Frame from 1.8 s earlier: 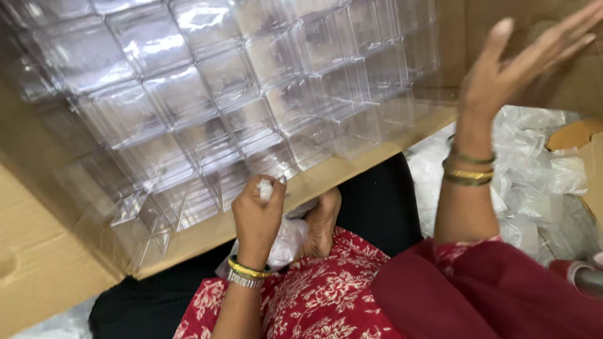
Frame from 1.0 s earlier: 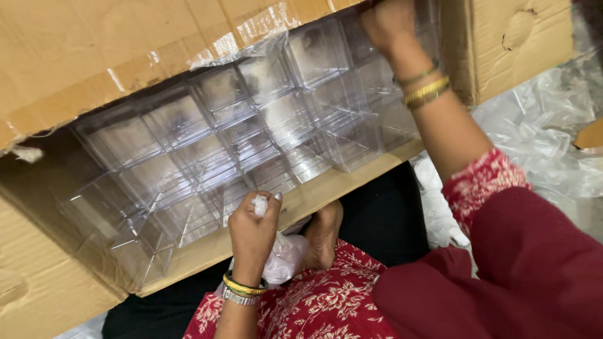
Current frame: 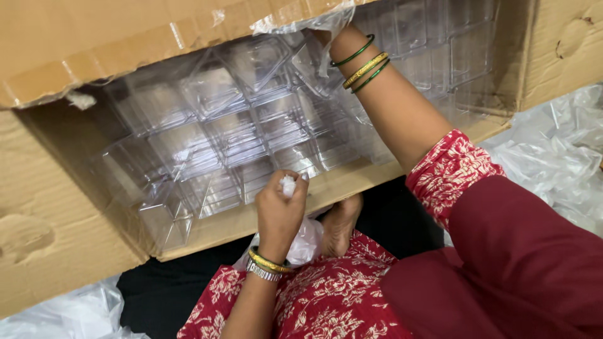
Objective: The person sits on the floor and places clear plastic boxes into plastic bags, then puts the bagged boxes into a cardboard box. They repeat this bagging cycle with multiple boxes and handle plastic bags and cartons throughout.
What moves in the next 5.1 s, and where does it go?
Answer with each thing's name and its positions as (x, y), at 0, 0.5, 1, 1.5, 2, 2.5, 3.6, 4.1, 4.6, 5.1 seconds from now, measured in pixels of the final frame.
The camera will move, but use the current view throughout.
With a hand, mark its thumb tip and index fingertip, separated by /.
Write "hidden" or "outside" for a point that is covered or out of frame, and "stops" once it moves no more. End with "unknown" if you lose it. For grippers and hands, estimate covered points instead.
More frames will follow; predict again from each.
bunch of thin plastic bags: (301, 237) (296, 265) (284, 310) (241, 338) outside (247, 315) (298, 276) (343, 323) (334, 300) (333, 303)
clear plastic box: hidden (189, 177) (200, 183) (206, 177) (242, 220) (260, 206) (315, 191) (319, 235) (319, 221) (315, 236)
left hand: (304, 178)/(299, 181) (304, 211)/(293, 204) (258, 260)/(257, 255) (195, 290)/(190, 284) (221, 284)/(218, 278) (207, 259)/(200, 242) (289, 205)/(283, 198) (298, 284)/(322, 230) (320, 253)/(305, 210) (317, 259)/(307, 214)

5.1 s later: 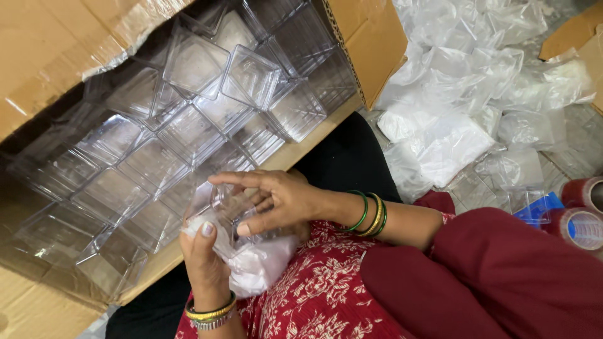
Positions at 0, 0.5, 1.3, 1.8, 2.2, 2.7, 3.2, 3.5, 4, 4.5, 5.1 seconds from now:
bunch of thin plastic bags: (253, 262) (249, 268) (236, 265) (233, 259) (225, 249) (224, 267) (236, 281) (241, 273) (240, 276) (240, 273) (211, 248)
clear plastic box: (224, 209) (221, 215) (210, 216) (199, 180) (207, 174) (208, 191) (204, 235) (197, 239) (197, 244) (185, 249) (186, 185)
left hand: (209, 225)/(208, 191) (212, 230)/(210, 193) (205, 234)/(198, 193) (202, 209)/(182, 193) (193, 223)/(188, 211) (182, 235)/(176, 225) (159, 279)/(180, 228) (170, 265)/(188, 218) (165, 271)/(184, 221) (162, 270)/(177, 215) (182, 233)/(149, 208)
right hand: (245, 233)/(215, 178) (246, 236)/(216, 182) (236, 240)/(206, 186) (210, 212)/(186, 147) (213, 201)/(202, 146) (208, 214)/(197, 156) (219, 274)/(176, 201) (204, 264)/(172, 196) (214, 277)/(184, 222) (212, 283)/(178, 210) (196, 207)/(189, 148)

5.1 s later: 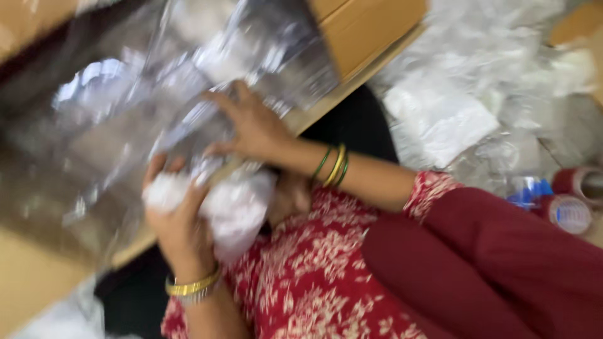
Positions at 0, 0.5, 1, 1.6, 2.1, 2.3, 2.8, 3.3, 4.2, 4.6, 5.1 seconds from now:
bunch of thin plastic bags: (226, 202) (240, 212) (261, 214) (276, 225) (235, 185) (238, 189) (259, 213) (278, 215) (251, 186) (241, 186) (242, 187)
clear plastic box: (262, 33) (262, 33) (262, 33) (262, 33) (262, 33) (262, 33) (262, 33) (262, 33) (270, 34) (243, 50) (231, 51)
thin clear plastic bag: hidden hidden hidden (275, 175) (233, 146) (234, 145) (264, 173) (368, 147) hidden hidden hidden
left hand: (198, 184)/(163, 156) (194, 184)/(186, 158) (240, 181)/(228, 187) (207, 177)/(222, 177) (200, 135)/(195, 132) (198, 133)/(196, 126) (215, 166)/(216, 158) (255, 170)/(242, 165) (208, 151)/(200, 143) (211, 152)/(198, 149) (207, 151)/(198, 150)
right hand: (210, 160)/(204, 97) (224, 175)/(229, 166) (248, 170)/(247, 162) (266, 112)/(266, 122) (242, 99)/(227, 82) (244, 101)/(229, 90) (267, 115)/(239, 117) (410, 95)/(408, 101) (255, 76)/(255, 31) (235, 52)/(253, 28) (198, 89)/(220, 23)

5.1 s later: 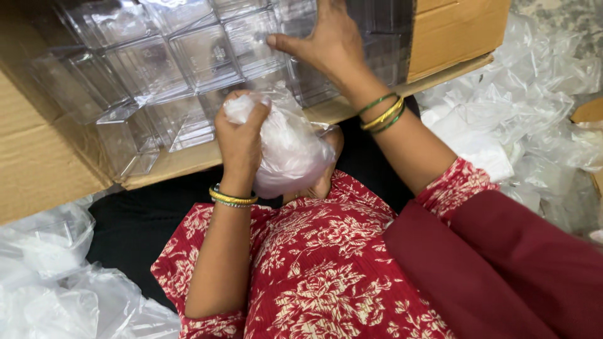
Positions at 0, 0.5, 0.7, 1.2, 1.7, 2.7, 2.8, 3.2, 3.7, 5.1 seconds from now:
bunch of thin plastic bags: (285, 146) (286, 153) (289, 163) (302, 173) (302, 168) (297, 181) (302, 187) (308, 169) (320, 158) (307, 135)
thin clear plastic bag: hidden hidden hidden (315, 136) (330, 148) (337, 153) (356, 176) (486, 118) hidden hidden
left hand: (266, 102)/(256, 98) (274, 112)/(260, 107) (284, 117)/(270, 113) (282, 102)/(282, 106) (287, 103)/(283, 105) (291, 100)/(294, 106) (303, 109)/(304, 114) (306, 124)/(294, 99) (309, 114)/(300, 88) (297, 62)/(291, 76)
right hand: (274, 41)/outside (287, 91)/(315, 21) (305, 89)/(318, 58) (338, 101)/(337, 100) (349, 78)/(360, 70) (355, 104)/(338, 112) (364, 117)/(357, 131) (540, 107)/(540, 115) (501, 60)/(511, 54) (363, 20)/(368, 14)

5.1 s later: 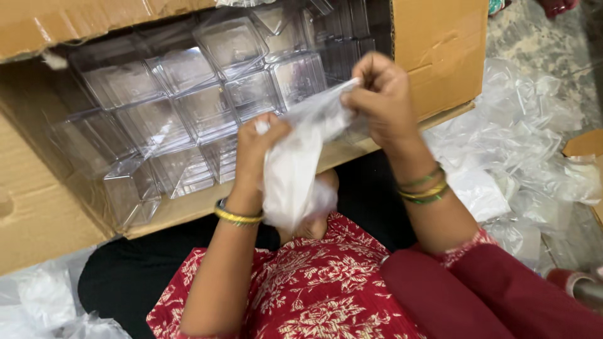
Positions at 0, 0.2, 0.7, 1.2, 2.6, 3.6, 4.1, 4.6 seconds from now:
bunch of thin plastic bags: (297, 193) (294, 176) (303, 202) (301, 232) (316, 182) (322, 172) (319, 174) (328, 176)
thin clear plastic bag: (306, 132) (290, 96) (311, 143) (364, 227) hidden hidden hidden hidden
left hand: (285, 125)/(280, 137) (270, 85)/(267, 91) (281, 121)/(290, 123) (295, 164)/(293, 163) (307, 130)/(302, 133) (311, 124)/(304, 127) (310, 126)/(303, 127) (320, 132)/(310, 130)
right hand: (345, 89)/(351, 83) (326, 60)/(327, 43) (345, 104)/(333, 84) (394, 190)/(387, 189) (514, 158)/(554, 161) unknown

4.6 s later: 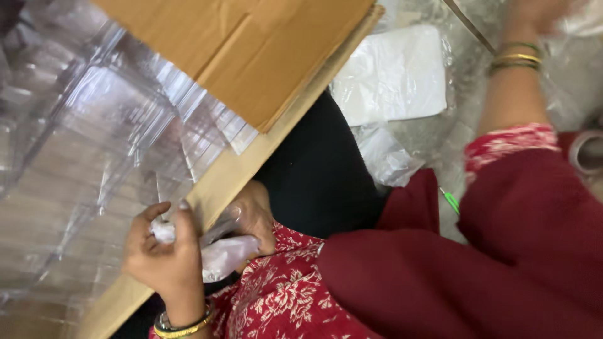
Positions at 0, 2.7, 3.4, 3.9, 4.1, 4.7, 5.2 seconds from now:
bunch of thin plastic bags: (221, 254) (149, 329) (141, 334) outside outside outside (166, 334)
large cardboard carton: (104, 132) outside (34, 194) stops
left hand: (180, 207)/(169, 208) (74, 307)/(68, 301) (62, 337)/(35, 321) outside outside (84, 333)/(74, 327) (135, 316)/(122, 315)

